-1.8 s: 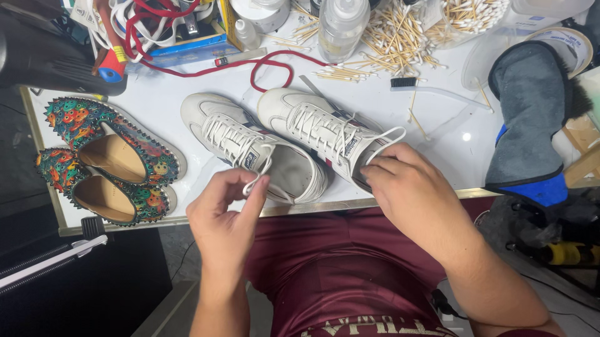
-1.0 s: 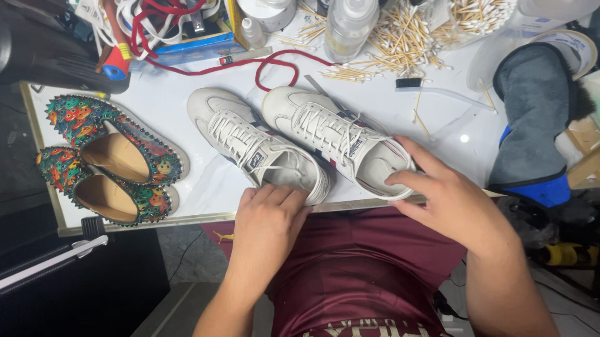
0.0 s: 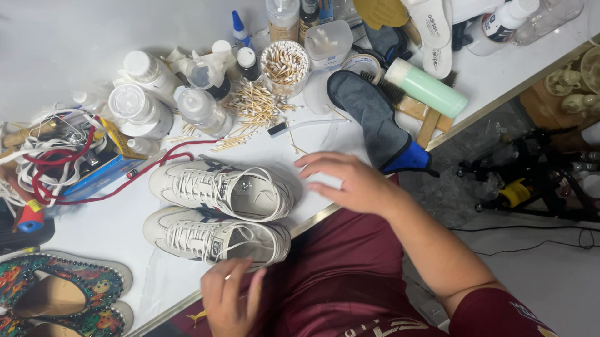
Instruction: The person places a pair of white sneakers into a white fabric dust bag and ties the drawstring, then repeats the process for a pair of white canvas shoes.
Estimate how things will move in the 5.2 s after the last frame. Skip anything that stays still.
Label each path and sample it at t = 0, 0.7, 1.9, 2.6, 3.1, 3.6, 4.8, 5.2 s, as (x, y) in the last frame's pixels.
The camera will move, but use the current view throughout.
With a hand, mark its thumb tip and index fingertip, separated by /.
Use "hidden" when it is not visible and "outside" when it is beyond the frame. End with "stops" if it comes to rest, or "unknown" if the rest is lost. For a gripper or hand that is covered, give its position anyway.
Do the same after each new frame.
white translucent drawstring dust bag: hidden hidden hidden hidden (351, 37) (286, 198) (193, 253) (199, 233)
left hand: (262, 270)/(247, 260) (138, 264)/(141, 251) (126, 246)/(117, 246) (130, 239)/(126, 239) (281, 211)/(188, 153) (225, 221)/(219, 204) (13, 332)/outside (242, 258)/(235, 245)
right hand: (311, 188)/(303, 178) outside unknown

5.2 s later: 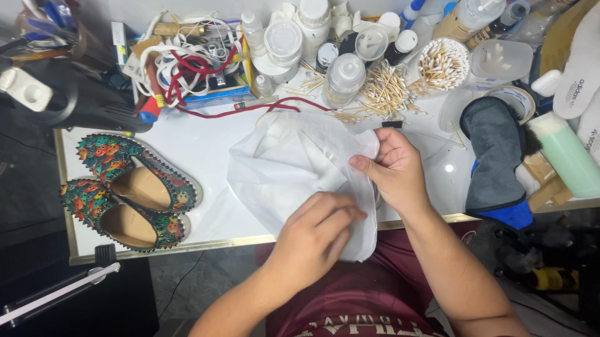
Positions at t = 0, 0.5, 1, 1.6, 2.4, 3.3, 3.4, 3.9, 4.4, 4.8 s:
white sneaker with navy and red stripes (left foot): (298, 190) (298, 190) (298, 190) (413, 222) (472, 203) (487, 200) (475, 225) (419, 229) (401, 204) (379, 193)
white sneaker with navy and red stripes (right foot): (314, 150) (321, 154) (327, 157) (439, 158) (493, 128) (494, 89) (473, 127) (407, 169) (399, 151) (385, 137)
white translucent drawstring dust bag: (300, 178) (315, 182) (234, 183) (245, 168) (319, 197) (275, 176) (280, 175) (265, 167) (252, 163) (246, 168)
left hand: (339, 224)/(345, 211) (353, 193)/(344, 173) (160, 164)/(159, 156) (108, 179)/(77, 159) (293, 221)/(322, 209) (290, 229)/(236, 196) (301, 222)/(246, 199) (253, 163)/(245, 172) (306, 171)/(271, 167) (292, 189)/(287, 185)
right hand: (354, 158)/(362, 142) (385, 157)/(390, 137) (345, 206)/(352, 184) (465, 222)/(461, 209) (525, 210)/(505, 194) (503, 188)/(476, 172) (497, 193)/(470, 179) (467, 204)/(449, 194) (439, 187)/(429, 177) (426, 182)/(417, 175)

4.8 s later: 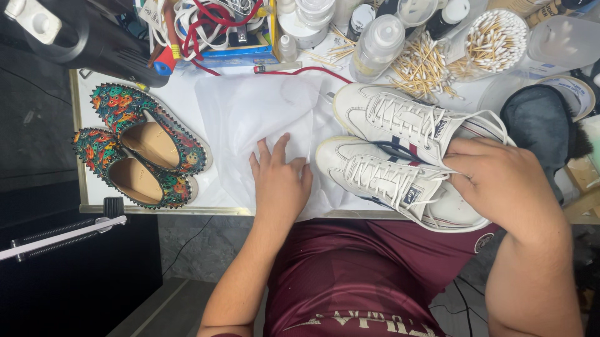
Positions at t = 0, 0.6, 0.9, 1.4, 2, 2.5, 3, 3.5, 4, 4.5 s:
white sneaker with navy and red stripes (left foot): (398, 183) (380, 208) (376, 205) (377, 198) (351, 204) (323, 184) (365, 197) (341, 181) (367, 171) (377, 163)
white sneaker with navy and red stripes (right foot): (412, 124) (385, 154) (379, 149) (377, 142) (363, 154) (348, 134) (354, 135) (360, 125) (370, 105) (374, 102)
white translucent drawstring dust bag: (262, 140) (268, 132) (276, 136) (284, 149) (278, 161) (302, 146) (302, 143) (333, 144) (349, 136) (350, 134)
left hand: (307, 168)/(302, 163) (332, 186)/(325, 180) (333, 238)/(326, 230) (349, 165)/(331, 136) (391, 104)/(382, 101) (383, 170)/(375, 153) (364, 175)/(364, 141) (377, 219)/(370, 198) (346, 220)/(319, 202) (337, 209)/(330, 201)
right hand: (453, 176)/(445, 167) (427, 193)/(421, 185) (423, 189)/(409, 178) (420, 185)/(413, 178) (404, 195)/(394, 187) (396, 183)/(392, 177) (395, 183)/(390, 172) (407, 179)/(393, 146) (425, 166)/(423, 139) (429, 163)/(428, 135)

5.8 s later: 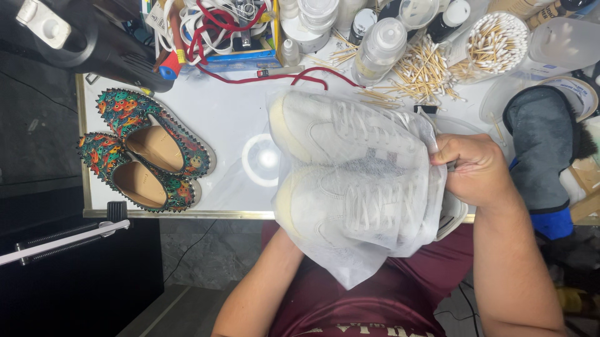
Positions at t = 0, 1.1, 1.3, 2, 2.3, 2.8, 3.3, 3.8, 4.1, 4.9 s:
white sneaker with navy and red stripes (left foot): (370, 206) (375, 179) (402, 191) (379, 196) (338, 178) (346, 187) (358, 178) (353, 173) (351, 169) (333, 149)
white sneaker with navy and red stripes (right foot): (356, 136) (380, 127) (382, 122) (355, 135) (359, 142) (360, 137) (369, 130) (368, 115) (376, 114) (362, 106)
white translucent drawstring dust bag: (354, 183) (348, 151) (346, 152) (335, 162) (342, 150) (340, 152) (341, 164) (348, 153) (350, 137) (346, 131)
left hand: (320, 169)/(348, 162) (364, 230)/(385, 199) (423, 159)/(406, 132) (438, 103)/(419, 110) (478, 157)/(472, 142) (373, 243)/(363, 243) (402, 300)/(376, 277) (228, 163)/(237, 154) (331, 207)/(327, 175) (368, 222)/(358, 209)
right hand: (427, 164)/(433, 163) (414, 177)/(425, 157) (424, 179)/(441, 152) (410, 189)/(428, 188) (407, 183)/(418, 172) (406, 173)/(413, 156) (415, 167)/(419, 162) (418, 161)/(427, 155) (406, 157)/(412, 153) (400, 158)/(408, 155)

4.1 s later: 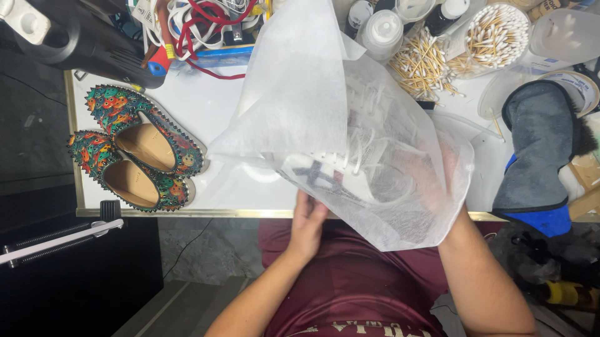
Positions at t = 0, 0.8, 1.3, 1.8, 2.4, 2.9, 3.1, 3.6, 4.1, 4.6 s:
white sneaker with navy and red stripes (left foot): (337, 164) (319, 144) (315, 147) (326, 133) (317, 182) (324, 180) (321, 181) (308, 180) (291, 184) (283, 180)
white sneaker with navy and red stripes (right foot): (361, 108) (347, 99) (334, 92) (283, 51) (324, 119) (329, 124) (326, 125) (315, 127) (297, 130) (286, 133)
white translucent drawstring dust bag: (337, 131) (333, 125) (329, 125) (341, 132) (367, 165) (376, 165) (377, 164) (352, 161) (343, 163) (361, 170)
left hand: (319, 203)/(315, 171) (357, 216)/(347, 204) (349, 216)/(347, 205) (372, 245)/(374, 230) (254, 203)/(279, 199) (284, 251)/(281, 275) (394, 297)/(387, 256) (512, 238)/(508, 224) (518, 245)/(520, 216) (403, 164)/(409, 143)
right hand: (394, 151)/(400, 145) (388, 151)/(396, 148) (389, 150)/(398, 149) (378, 157)/(387, 157) (386, 169)/(401, 164) (382, 166)/(399, 158) (380, 168)/(396, 159) (372, 175)/(385, 162) (349, 171)/(358, 155) (509, 130)/(492, 130)

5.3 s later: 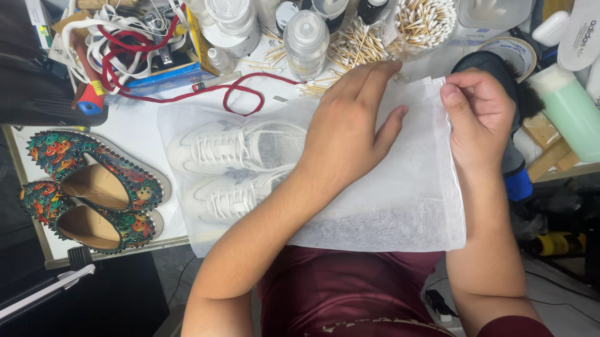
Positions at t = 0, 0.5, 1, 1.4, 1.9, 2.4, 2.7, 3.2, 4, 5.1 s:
white sneaker with navy and red stripes (left foot): (239, 198) (239, 198) (239, 198) (239, 198) (239, 198) (239, 198) (239, 198) (239, 198) (239, 198) (208, 183)
white sneaker with navy and red stripes (right foot): (242, 150) (242, 150) (242, 150) (242, 150) (242, 150) (242, 150) (242, 150) (242, 150) (242, 150) (236, 136)
white translucent drawstring dust bag: (319, 168) (317, 174) (313, 171) (313, 173) (283, 175) (278, 176) (267, 172) (254, 177) (258, 181) (230, 161)
left hand: (403, 115)/(394, 73) (432, 108)/(431, 88) (435, 99)/(429, 94) (434, 91)/(425, 103) (410, 146)/(401, 144) (369, 192)/(371, 178) (344, 172)/(347, 143) (304, 210)/(308, 198) (334, 215)/(303, 165) (276, 245)/(262, 233)
right hand: (444, 88)/(446, 88) (442, 90)/(445, 91) (438, 82)/(443, 76) (443, 67)/(448, 68) outside/(546, 4) outside (376, 178)/(384, 137) (338, 191)/(330, 185) (338, 167)/(342, 161) (276, 216)/(271, 217)

